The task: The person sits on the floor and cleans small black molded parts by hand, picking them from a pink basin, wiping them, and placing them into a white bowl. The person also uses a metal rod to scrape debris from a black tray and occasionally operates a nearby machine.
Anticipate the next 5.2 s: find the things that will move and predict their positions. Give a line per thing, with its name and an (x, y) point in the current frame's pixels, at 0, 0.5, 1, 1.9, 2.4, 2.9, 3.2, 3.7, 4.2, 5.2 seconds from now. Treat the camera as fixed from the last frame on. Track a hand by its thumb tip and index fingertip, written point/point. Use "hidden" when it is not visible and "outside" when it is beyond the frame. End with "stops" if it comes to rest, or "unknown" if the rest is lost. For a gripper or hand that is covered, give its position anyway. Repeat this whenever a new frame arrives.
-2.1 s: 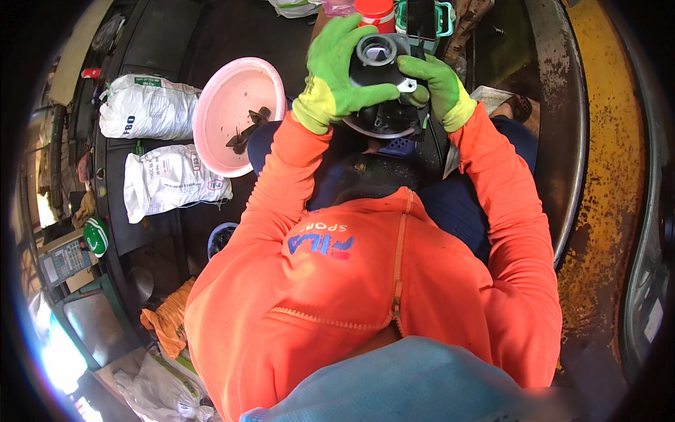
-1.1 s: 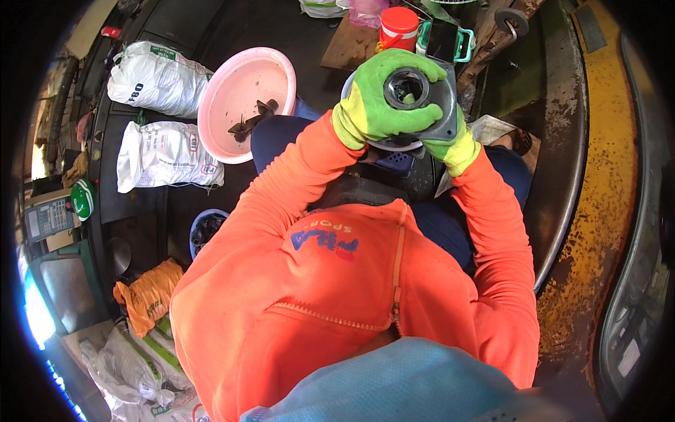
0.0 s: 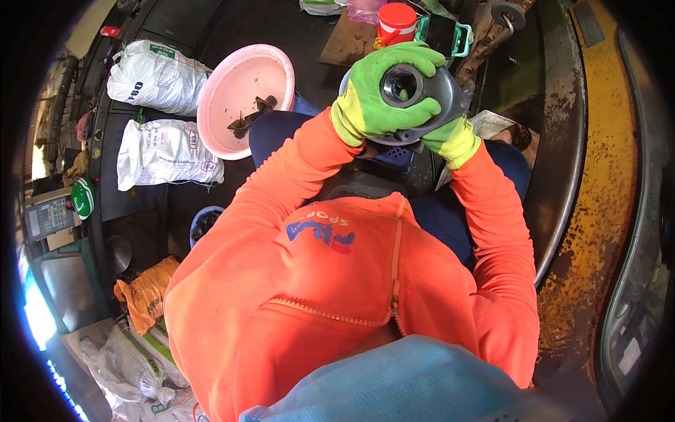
black plastic horn part: (417, 97) (411, 131) (423, 85) (420, 149) (426, 89) (420, 136) (401, 107) (365, 62) (421, 87) (412, 86)
small trimming knife: hidden hidden hidden hidden hidden hidden (421, 139) (538, 262) hidden hidden
yellow sliding machine door with window: (631, 216) (631, 216) (631, 216) (631, 216) (631, 216) (631, 216) (631, 216) (631, 216) (654, 284) hidden
left hand: (430, 111)/(429, 74) (408, 161)/(437, 134) (440, 103)/(429, 61) (412, 181)/(442, 151) (440, 122)/(445, 65) (422, 163)/(446, 131) (425, 141)/(447, 104) (395, 84)/(404, 67) (412, 80)/(441, 91) (413, 60)/(431, 62)
right hand: (390, 122)/(399, 72) (388, 158)/(378, 116) (397, 92)/(412, 60) (398, 189)/(383, 128) (395, 104)/(407, 61) (398, 163)/(391, 117) (431, 119)/(401, 143) (553, 256)/(569, 231) unknown

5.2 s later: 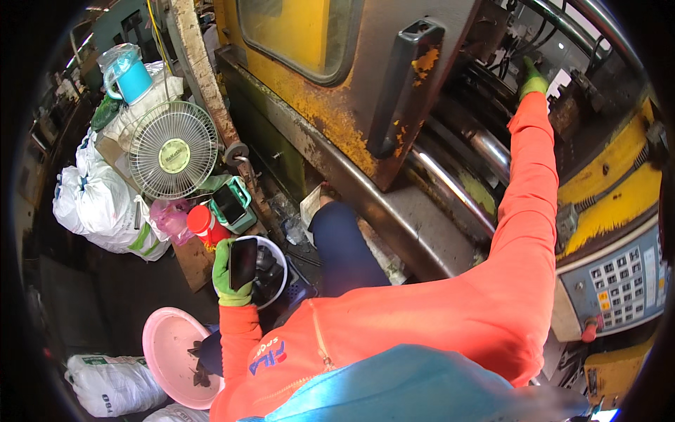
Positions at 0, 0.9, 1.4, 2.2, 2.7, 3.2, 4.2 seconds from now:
black plastic horn part: (243, 264) (270, 271) (293, 264) (200, 361) (178, 342) (242, 296) (257, 305)
black plastic horn part: hidden (531, 49) (354, 111) (179, 366) (183, 341) stops
small trimming knife: hidden hidden hidden hidden hidden (399, 155) (492, 207)
yellow sliding machine door with window: (316, 42) (316, 42) (316, 42) (283, 38) (272, 46) (386, 35) (386, 35)
left hand: (228, 252)/(235, 241) (252, 248)/(259, 247) (286, 227)/(310, 230) (173, 362)/(176, 357) (163, 346)/(166, 339) (261, 288)/(243, 273) (267, 303)/(260, 294)
right hand: (531, 57)/(529, 62) (534, 50)/(536, 54) (399, 138)/(370, 131) (365, 102)/(359, 86) (386, 135)/(379, 122) (407, 109)/(395, 107) (533, 191)/(517, 192)

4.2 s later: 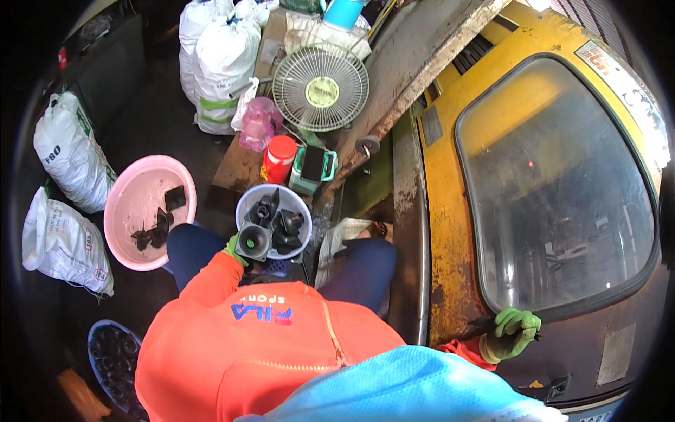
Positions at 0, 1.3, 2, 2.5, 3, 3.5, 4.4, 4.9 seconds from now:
black plastic horn part: (253, 242) (247, 235) (247, 236) (246, 236) (246, 235) (288, 217) stops
small trimming knife: (501, 325) (498, 325) (497, 324) (496, 324) (497, 324) (438, 288) (336, 223) (321, 227)
left hand: (262, 248)/(264, 237) (247, 236)/(251, 229) (253, 237)/(254, 226) (256, 238)/(255, 224) (258, 240)/(256, 223) (282, 205)/(292, 197) (277, 190)/(300, 196) (281, 193)/(305, 190)
right hand: (531, 333)/(522, 327) (524, 336)/(538, 308) (524, 341)/(538, 312) (522, 341)/(538, 313) (523, 346)/(541, 316) (406, 245)/(408, 233) (333, 221)/(326, 217) (315, 229)/(311, 219)

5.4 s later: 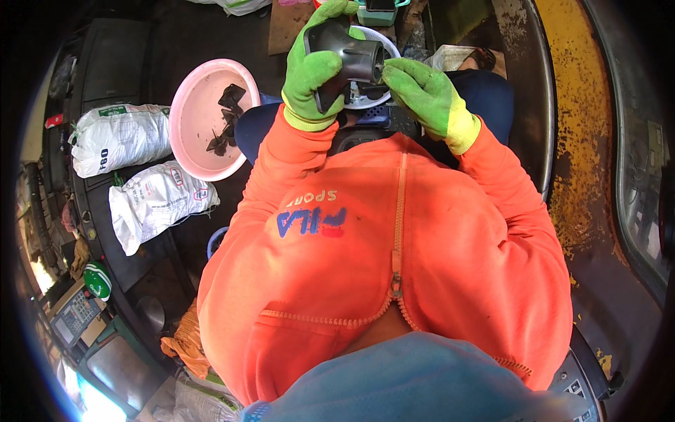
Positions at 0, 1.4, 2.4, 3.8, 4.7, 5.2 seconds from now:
black plastic horn part: (343, 59) (350, 73) (331, 59) (184, 152) hidden hidden
small trimming knife: (401, 76) (421, 32) (399, 68) (427, 63) (443, 45) (449, 49)
left hand: (324, 58)/(342, 4) (318, 46)/(358, 26) (318, 65)/outside (187, 163)/(176, 161) (267, 260)/(264, 264) (294, 206)/(296, 207)
right hand: (385, 76)/(375, 71) (396, 42)/(387, 28) (384, 78)/(376, 63) (408, 13)/(402, 23) (420, 14)/(416, 25) (428, 23)/(420, 25)

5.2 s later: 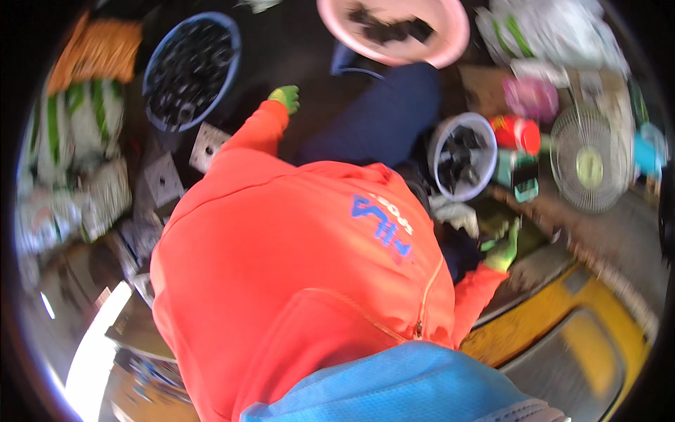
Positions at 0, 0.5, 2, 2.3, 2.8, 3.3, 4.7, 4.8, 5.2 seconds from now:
black plastic horn part: (458, 172) (458, 172) (507, 235) (507, 240) (475, 244) (508, 236) (508, 242) (506, 244) (492, 252)
left hand: (289, 106)/(287, 107) (461, 141)/(463, 132) (508, 251)/(529, 231) (503, 252)/(526, 240) (471, 259)/(488, 266) (503, 250)/(529, 237) (505, 257)/(528, 246) (503, 256)/(526, 248) (489, 270)/(512, 271)
right hand: (514, 226)/(509, 217) (501, 228)/(501, 222) (505, 229)/(516, 214) (493, 230)/(518, 222) (456, 226)/(489, 212) (500, 226)/(517, 219) (507, 226)/(517, 218) (501, 229)/(513, 220) (458, 248)/(492, 227)

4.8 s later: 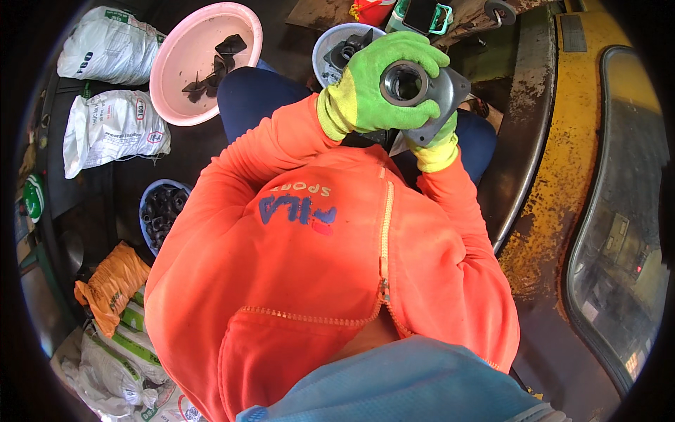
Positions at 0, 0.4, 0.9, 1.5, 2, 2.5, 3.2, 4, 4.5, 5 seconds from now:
black plastic horn part: (422, 94) (416, 119) (430, 80) (417, 131) (359, 36) (380, 74) (362, 77) (377, 54) (378, 59) (404, 73)
small trimming knife: hidden hidden hidden hidden (424, 99) (417, 90) (410, 84) (409, 92) (416, 131) (454, 81)
left hand: (427, 110)/(432, 75) (415, 143)/(439, 115) (425, 112)/(448, 55) (406, 161)/(438, 132) (371, 32)/(395, 28) (344, 37)/(393, 41) (355, 44)/(389, 51) (378, 57)/(383, 8) (391, 83)/(383, 2) (334, 70)/(378, 7)
right hand: (391, 93)/(395, 70) (382, 155)/(383, 103) (390, 93)/(405, 57) (387, 153)/(383, 110) (443, 71)/(406, 68) (414, 68)/(407, 56) (405, 89)/(400, 69) (398, 89)/(392, 75) (414, 94)/(382, 102) (425, 77)/(414, 52)

